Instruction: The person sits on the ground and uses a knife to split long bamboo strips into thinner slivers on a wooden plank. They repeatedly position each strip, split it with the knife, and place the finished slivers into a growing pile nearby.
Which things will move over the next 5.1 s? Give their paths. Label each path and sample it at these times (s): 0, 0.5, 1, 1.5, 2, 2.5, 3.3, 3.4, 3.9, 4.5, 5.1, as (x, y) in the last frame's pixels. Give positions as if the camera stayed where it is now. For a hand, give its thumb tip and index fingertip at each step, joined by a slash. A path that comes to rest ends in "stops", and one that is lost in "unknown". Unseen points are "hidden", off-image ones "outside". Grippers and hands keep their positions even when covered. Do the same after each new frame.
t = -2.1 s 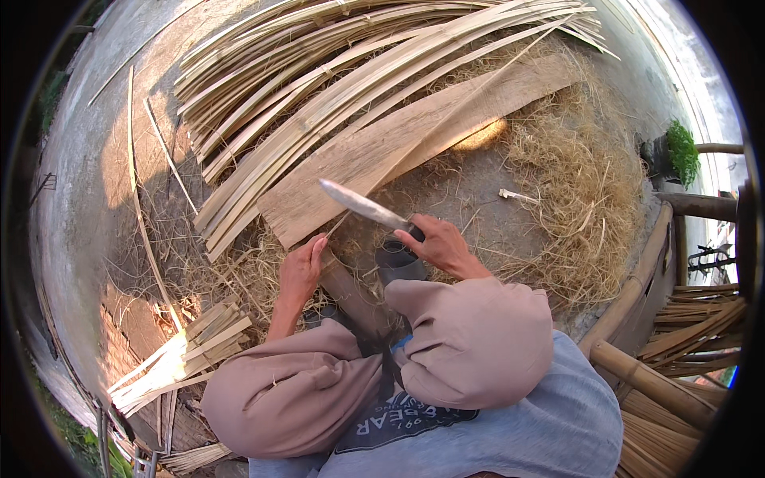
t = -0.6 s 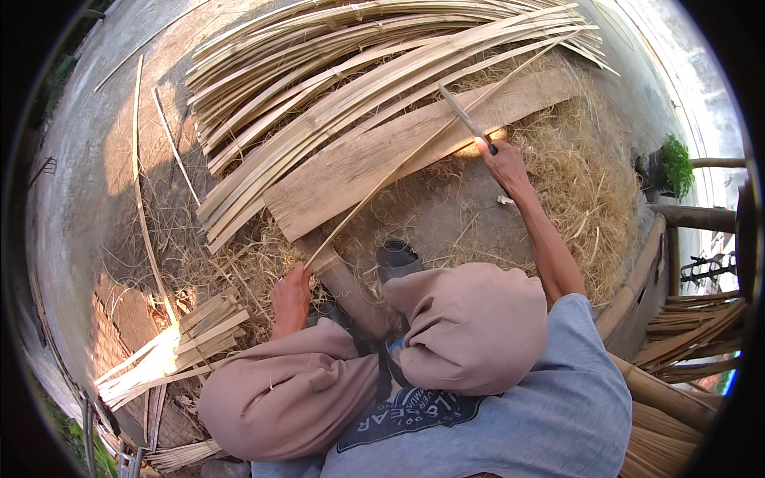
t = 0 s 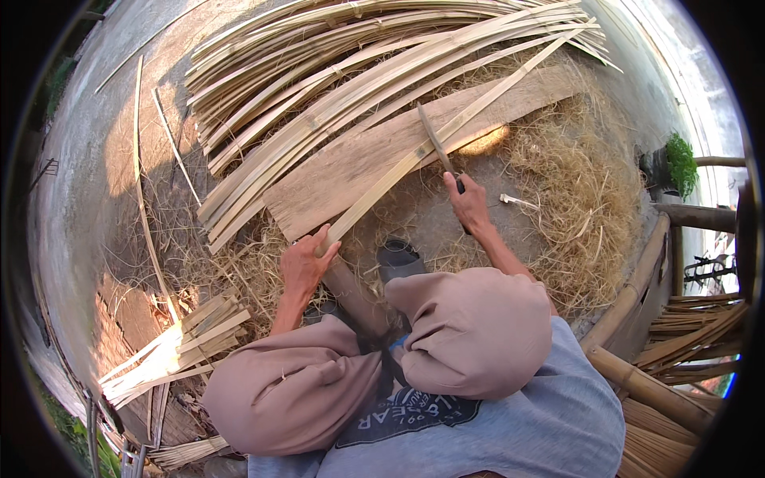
large knife with black handle: (442, 153) (490, 138) (541, 124) (401, 223) (389, 196) (319, 311) (380, 197) (337, 255) (345, 245) (350, 243) (350, 240)
long thin bamboo strip: (436, 140) (436, 133) (429, 124) (435, 125) (424, 125) (433, 121) (429, 127) stops
left hand: (336, 242)/(326, 227) (329, 235)/(328, 237) (329, 230)/(321, 225) (322, 175)/(316, 166) (430, 128)/(417, 124) (449, 117)/(443, 117) (453, 128)/(445, 117) stops
right hand: (446, 175)/(458, 192) (491, 149)/(496, 171) (532, 125)/(530, 150) (415, 247)/(416, 246) (402, 227)/(401, 243) (341, 296)/(339, 273) (386, 242)/(389, 234) (363, 253)/(369, 243) (363, 257)/(365, 245) (378, 266)/(377, 249) (376, 268)/(374, 254)

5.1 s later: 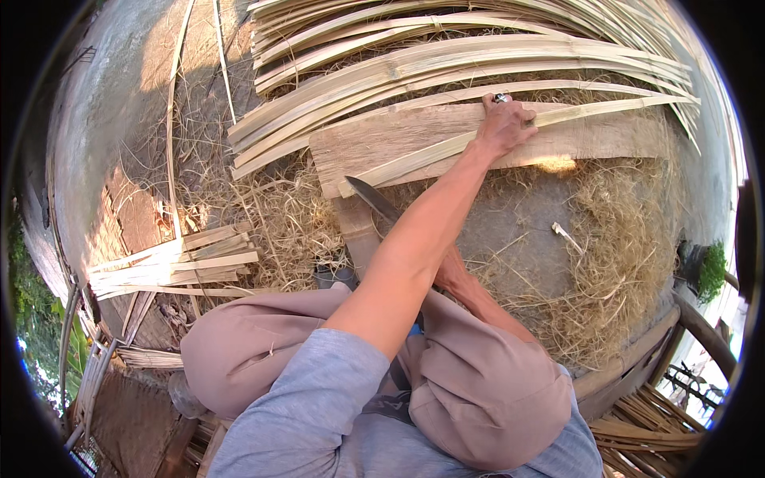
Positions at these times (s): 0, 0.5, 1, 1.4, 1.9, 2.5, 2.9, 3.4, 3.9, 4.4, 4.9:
large knife with black handle: (387, 212) (406, 195) (362, 245) (472, 158) (420, 182) (452, 169) (379, 219) (418, 186) (353, 251) (387, 208) (347, 263)
left hand: (535, 132)/(533, 121) (537, 132)/(533, 120) (532, 130)/(530, 130) (528, 125)/(520, 126) (530, 122)/(518, 126) (534, 127)/(522, 128) (533, 125)/(520, 125) (528, 124)/(516, 125) (530, 129)/(518, 128) (531, 127)/(522, 122) (531, 122)/(526, 120)
right hand: (405, 252)/(408, 235) (413, 243)/(414, 229) (396, 268)/(393, 247) (460, 200)/(458, 199) (409, 227)/(413, 215) (433, 203)/(446, 190) (387, 256)/(396, 227) (419, 232)/(424, 215) (395, 249)/(399, 236) (418, 227)/(421, 218) (367, 275)/(368, 258)

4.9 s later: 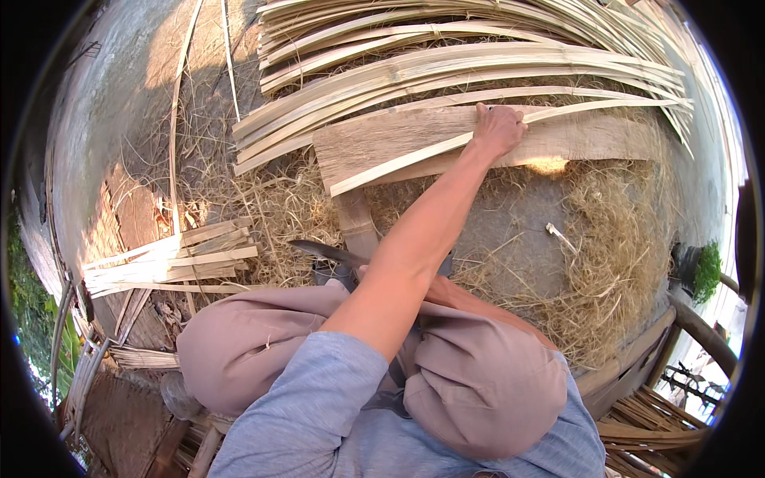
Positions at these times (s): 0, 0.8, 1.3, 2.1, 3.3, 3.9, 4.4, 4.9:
large knife with black handle: (347, 259) (542, 167) (520, 179) (476, 183) (534, 163) stops
long thin bamboo strip: (501, 125) (538, 150) (541, 152) (529, 155) (438, 151) (436, 150) (437, 154) (442, 154)
left hand: (525, 125)/(520, 124) (376, 221)/(385, 192) (388, 206)/(391, 188) (377, 213)/(359, 212) (334, 200)/(349, 203) (334, 199)/(350, 208) (338, 201)/(349, 202) (337, 209)/(348, 203)
right hand: (366, 271)/(367, 255) (531, 192)/(542, 199) (511, 210)/(517, 228) (479, 216)/(494, 222) (530, 170)/(532, 196) (529, 168)/(530, 194) (527, 168)/(525, 194) (523, 169)/(522, 193)

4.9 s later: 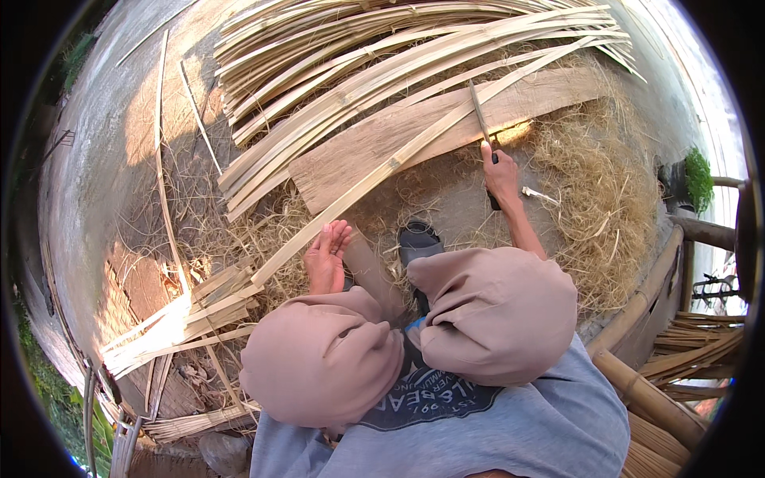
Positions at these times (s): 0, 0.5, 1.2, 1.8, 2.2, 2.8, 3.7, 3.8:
large knife with black handle: (486, 139) (479, 139) (498, 129) (397, 191) (503, 134) (480, 142) (456, 137) (427, 157)
long thin bamboo strip: (404, 154) (402, 152) (402, 159) (399, 159) (393, 174) stops
left hand: (325, 229)/(334, 222) (351, 241)/(338, 227) (323, 256)/(305, 227) (330, 226)/(309, 244) (295, 268)/(288, 282) (325, 237)/(322, 225) (322, 239)/(313, 249) (321, 240)/(312, 250)
right hand: (483, 145)/(491, 169) (476, 143)/(483, 167) (496, 142)/(506, 161) (421, 209)/(442, 210) (502, 151)/(509, 171) (468, 166)/(479, 182) (458, 176)/(472, 187) (445, 188)/(462, 196)

